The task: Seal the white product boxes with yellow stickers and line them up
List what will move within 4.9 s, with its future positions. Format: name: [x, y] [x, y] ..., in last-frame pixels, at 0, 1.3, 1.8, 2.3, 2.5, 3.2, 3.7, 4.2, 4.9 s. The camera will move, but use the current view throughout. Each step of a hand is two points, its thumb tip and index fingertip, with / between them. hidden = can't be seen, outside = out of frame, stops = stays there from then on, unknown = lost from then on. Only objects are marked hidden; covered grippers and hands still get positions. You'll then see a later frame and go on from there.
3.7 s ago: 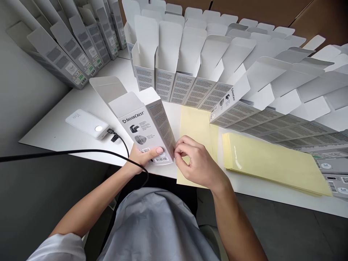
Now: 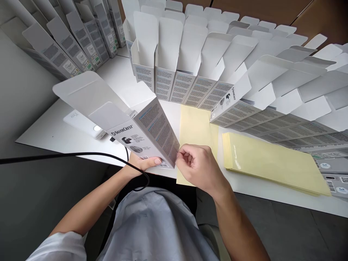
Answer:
white product box: [139, 132] [155, 128] [156, 127] [156, 128] [156, 129] [160, 133] [164, 130] stops
left hand: [156, 158]/[160, 147] [151, 131]/[166, 128] [151, 127]/[165, 127] [154, 131]/[167, 131] [153, 133]/[166, 132] [156, 146]/[170, 136] [152, 139]/[169, 132] [148, 134]/[166, 130] [149, 138]/[164, 129]
right hand: [180, 156]/[184, 164] [179, 149]/[172, 151] [165, 153]/[172, 149] [169, 148]/[172, 150] [168, 148]/[174, 151] [165, 165]/[176, 139] [170, 150]/[180, 136] [161, 166]/[177, 148] [170, 160]/[178, 150]

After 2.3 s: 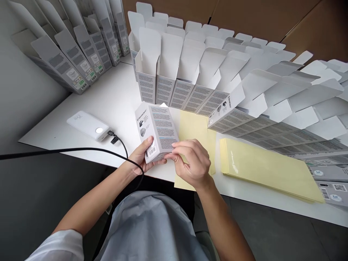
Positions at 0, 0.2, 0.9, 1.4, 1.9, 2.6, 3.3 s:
white product box: [157, 132] [156, 133] [160, 137] [166, 135] stops
left hand: [154, 135]/[166, 136] [153, 136]/[166, 137] [156, 149]/[169, 140] [152, 142]/[169, 136] [149, 138]/[165, 134] [149, 141]/[164, 134] [147, 143]/[165, 137]
right hand: [168, 151]/[171, 154] [167, 151]/[173, 154] [164, 168]/[175, 143] [170, 153]/[179, 140] [161, 169]/[176, 152] [169, 163]/[177, 153] [159, 165]/[174, 155]

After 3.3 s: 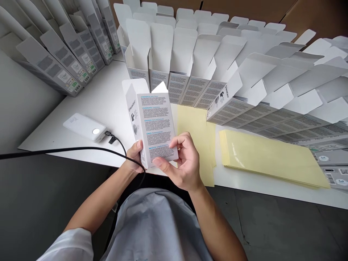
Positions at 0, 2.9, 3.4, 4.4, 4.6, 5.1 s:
white product box: [153, 128] [123, 55] stops
white product box: [47, 65] hidden [136, 128] [142, 132] stops
right hand: [155, 161]/[171, 150] [196, 146]/[199, 137] [196, 145]/[196, 138] [193, 135]/[192, 130] [192, 136]/[192, 133] [193, 138]/[192, 134]

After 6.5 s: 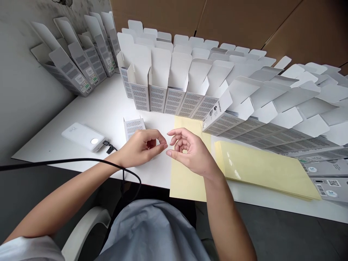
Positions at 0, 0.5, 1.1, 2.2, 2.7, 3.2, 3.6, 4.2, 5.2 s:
white product box: [135, 132] [135, 132] [137, 140] stops
left hand: [166, 146]/[163, 148] [155, 144]/[151, 147] [141, 164]/[145, 151] [141, 162]/[143, 150] [141, 163]/[143, 150] [141, 163]/[142, 150] [141, 163]/[142, 150] [141, 161]/[143, 149] [141, 162]/[143, 147]
right hand: [168, 152]/[169, 135] [162, 142]/[163, 145] [147, 155]/[149, 157] [143, 160]/[145, 162] [142, 159]/[145, 161] [143, 159]/[145, 161] [142, 157]/[147, 161] [142, 157]/[143, 149] [140, 156]/[142, 149]

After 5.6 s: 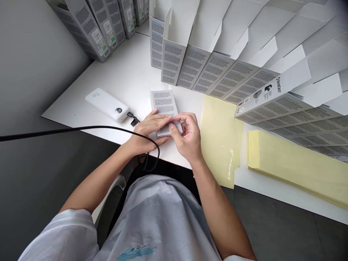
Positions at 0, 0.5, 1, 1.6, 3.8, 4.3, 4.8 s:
white product box: [166, 113] [166, 113] [166, 112] [167, 111] [154, 31] stops
white product box: [86, 29] [86, 29] [86, 29] [86, 29] [86, 29] [80, 23] [114, 62]
left hand: [169, 140]/[174, 117] [169, 138]/[169, 107] [169, 140]/[170, 109] [171, 138]/[170, 103] [140, 40]/[135, 38] [83, 19]/[70, 16] [103, 10]/[88, 20]
right hand: [172, 124]/[172, 122] [163, 129]/[173, 123] [194, 121]/[190, 132] [178, 127]/[180, 112] unknown

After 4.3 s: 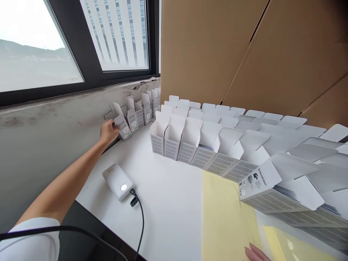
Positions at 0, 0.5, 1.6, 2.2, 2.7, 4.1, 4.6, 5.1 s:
white product box: [120, 124] [131, 151] [176, 214] [174, 208] stops
yellow sticker sheet: [226, 217] [226, 217] [222, 246] [240, 256] outside outside outside outside
left hand: [122, 127]/[116, 126] [132, 138]/[123, 142] [190, 245]/[191, 209] [215, 250]/[201, 199] [220, 250]/[210, 214] outside outside outside

